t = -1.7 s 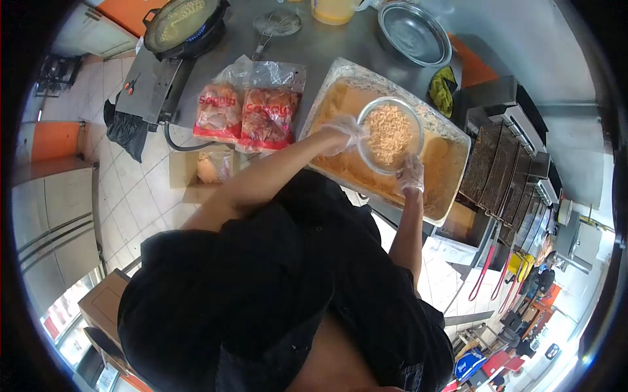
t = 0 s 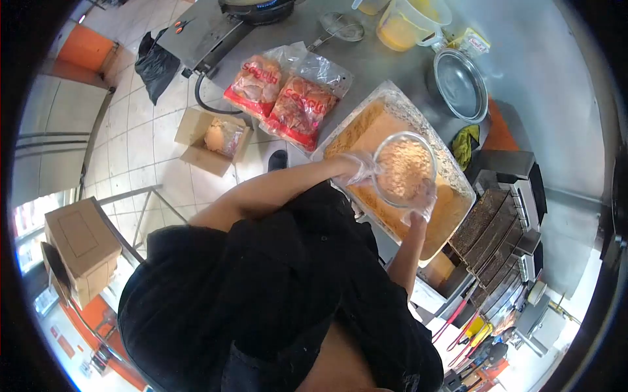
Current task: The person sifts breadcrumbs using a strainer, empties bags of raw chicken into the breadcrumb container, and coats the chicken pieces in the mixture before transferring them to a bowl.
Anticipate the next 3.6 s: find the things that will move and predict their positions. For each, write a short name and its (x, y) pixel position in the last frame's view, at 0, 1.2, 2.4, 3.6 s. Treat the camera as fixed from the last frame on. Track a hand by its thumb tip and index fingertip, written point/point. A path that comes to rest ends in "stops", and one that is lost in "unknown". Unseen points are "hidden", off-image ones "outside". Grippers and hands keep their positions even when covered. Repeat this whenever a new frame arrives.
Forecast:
round metal mesh strainer: (404, 170) (308, 119) (233, 134) (462, 145)
left hand: (382, 169)/(375, 172) (208, 241)/(209, 240) (178, 196)/(185, 196) (277, 44)/(272, 44)
right hand: (419, 188)/(424, 179) (296, 130)/(307, 117) (226, 142)/(236, 132) (428, 117)/(435, 120)

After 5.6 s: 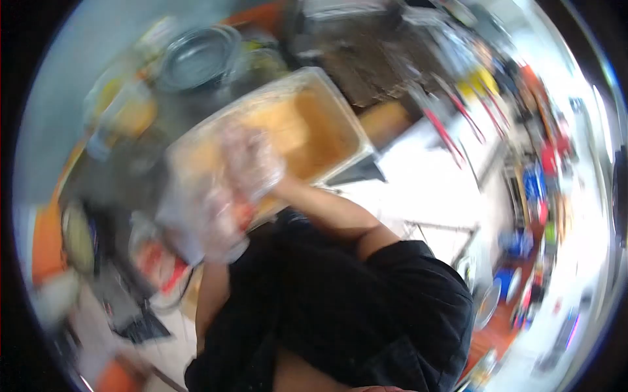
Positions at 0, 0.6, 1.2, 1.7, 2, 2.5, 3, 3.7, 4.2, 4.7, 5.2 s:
plastic bag of dark red chicken: (221, 201) (273, 186) (269, 164) (283, 151) (284, 151) (283, 146) (280, 143) (257, 125) (264, 107) (145, 213) (150, 216)
plastic bag of pale pink chicken: (157, 260) (157, 260) (157, 260) (157, 260) (157, 260) (157, 260) (157, 260) (157, 260) (157, 260) (157, 260) (110, 282)
left hand: (225, 198)/(220, 190) (186, 175)/(190, 178) (220, 161)/(225, 159) (276, 164)/(277, 153) (287, 168)/(281, 166) (292, 170)/(302, 168) (279, 147)/(284, 154) (284, 139)/(297, 140) (230, 183)/(237, 164) (138, 245)/(133, 246) (101, 282)/(100, 269)
right hand: (228, 146)/(228, 130) (330, 177)/(325, 167) (320, 136)/(315, 149) (283, 160)/(300, 134) (286, 149)/(287, 143) (291, 122)/(292, 122) (275, 128)/(274, 127) (254, 140)/(260, 125) (267, 111)/(267, 95) (163, 231)/(155, 226) (115, 266)/(118, 258)

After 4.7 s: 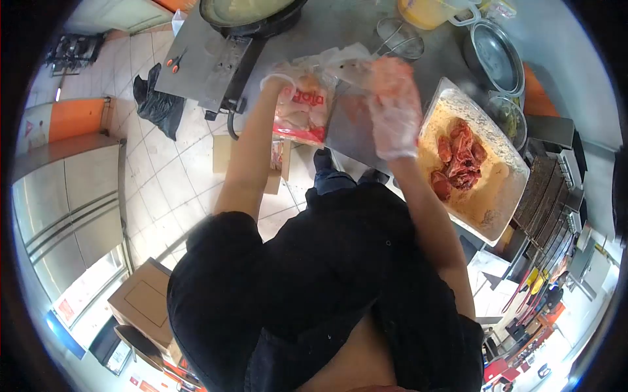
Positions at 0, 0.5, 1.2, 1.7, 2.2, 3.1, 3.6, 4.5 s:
plastic bag of dark red chicken: (385, 83) (383, 90) (382, 99) stops
plastic bag of pale pink chicken: (305, 106) (329, 82) (495, 167) (500, 241) (497, 243) (470, 191) (464, 188) (432, 179)
left hand: (302, 73)/(289, 65) (306, 62)/(309, 49) (495, 187)/(506, 167) (508, 256)/(525, 243) (468, 232)/(472, 220) (459, 146)/(474, 158) (456, 141)/(477, 165) (436, 148)/(451, 151)
right hand: (378, 115)/(377, 101) (335, 77)/(338, 74) (529, 163)/(514, 159) (487, 253)/(488, 236) (532, 279)/(536, 262) (483, 198)/(499, 170) (473, 189)/(478, 166) (530, 195)/(542, 184)

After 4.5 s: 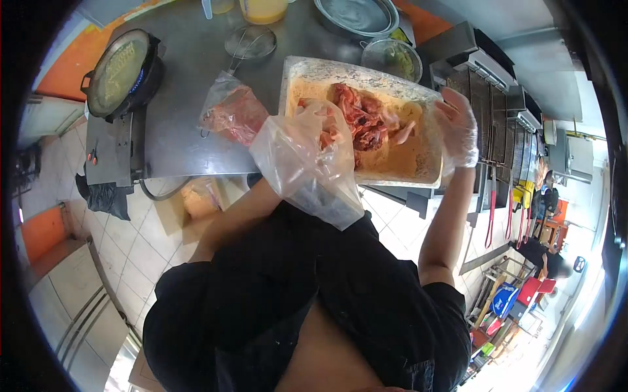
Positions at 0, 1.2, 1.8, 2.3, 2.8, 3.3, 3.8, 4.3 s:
plastic bag of pale pink chicken: (309, 157) (307, 144) (307, 160) (320, 130) (305, 139) (229, 133) stops
pile of raw chicken pieces: (363, 120) (363, 120) (363, 120) (363, 120) (363, 120) (363, 120) (370, 118) (404, 104)
left hand: (295, 126)/(315, 121) (266, 114)/(295, 107) (279, 124)/(302, 114) (283, 106)/(301, 102) (302, 132)/(303, 111) (207, 112)/(221, 108) (310, 107)/(303, 89) (341, 82)/(316, 85)
right hand: (431, 115)/(440, 96) (307, 143)/(301, 122) (314, 149)/(301, 137) (335, 133)/(341, 117) (422, 109)/(438, 98) (373, 141)/(381, 129) (363, 154)/(377, 161) (412, 121)/(423, 125)

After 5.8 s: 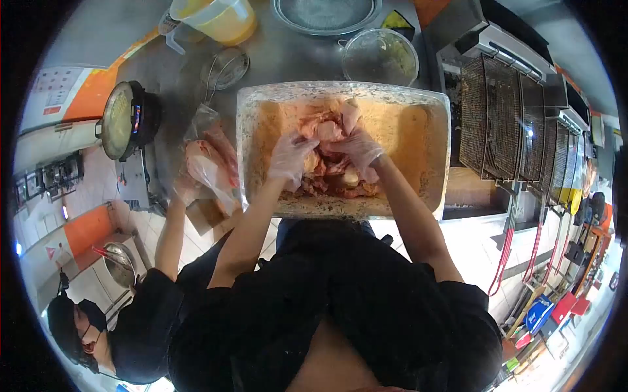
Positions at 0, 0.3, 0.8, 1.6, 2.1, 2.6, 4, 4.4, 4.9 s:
pile of raw chicken pieces: (332, 152) (319, 157) (321, 165) (309, 159) (311, 166) (313, 172) (317, 175) (296, 183) (295, 171)
left hand: (306, 157)/(311, 137) (301, 130)/(298, 128) (314, 114)/(318, 120) (314, 133)/(313, 131) (323, 131)/(314, 132) (309, 143)/(295, 140) (310, 160)/(313, 151) (311, 141)/(290, 167) (303, 145)/(313, 157)
right hand: (332, 144)/(331, 135) (358, 137)/(363, 125) (336, 125)/(340, 127) (351, 122)/(347, 119) (330, 125)/(334, 126) (366, 149)/(367, 143) (321, 141)/(330, 118) (373, 166)/(384, 166) (323, 145)/(324, 140)

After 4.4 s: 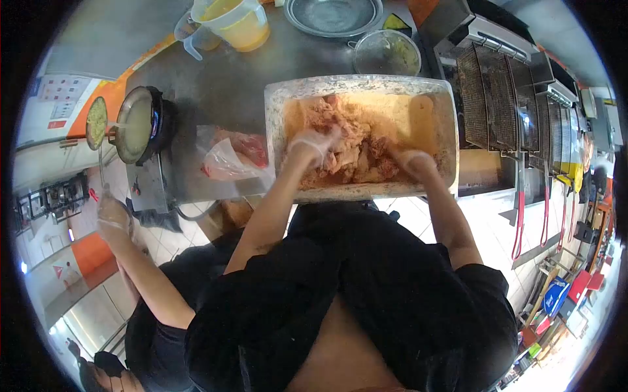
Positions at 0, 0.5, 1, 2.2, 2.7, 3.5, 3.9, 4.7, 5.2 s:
pile of raw chicken pieces: (345, 145) (338, 139) (343, 137) (343, 162) (355, 163) (329, 125) (329, 126) (332, 126) (327, 124)
left hand: (336, 128)/(317, 155) (329, 134)/(337, 146) (326, 102)/(313, 102) (329, 132)/(319, 137) (340, 176)/(334, 175) (320, 129)/(315, 126) (327, 156)/(302, 154) (338, 139)/(329, 131) (325, 127)/(310, 125)
right hand: (391, 151)/(400, 152) (346, 134)/(344, 131) (351, 98)/(360, 99) (337, 153)/(330, 153) (392, 159)/(390, 154) (344, 119)/(347, 100) (349, 117)/(356, 104) (357, 129)/(360, 115) (357, 124)/(347, 118)

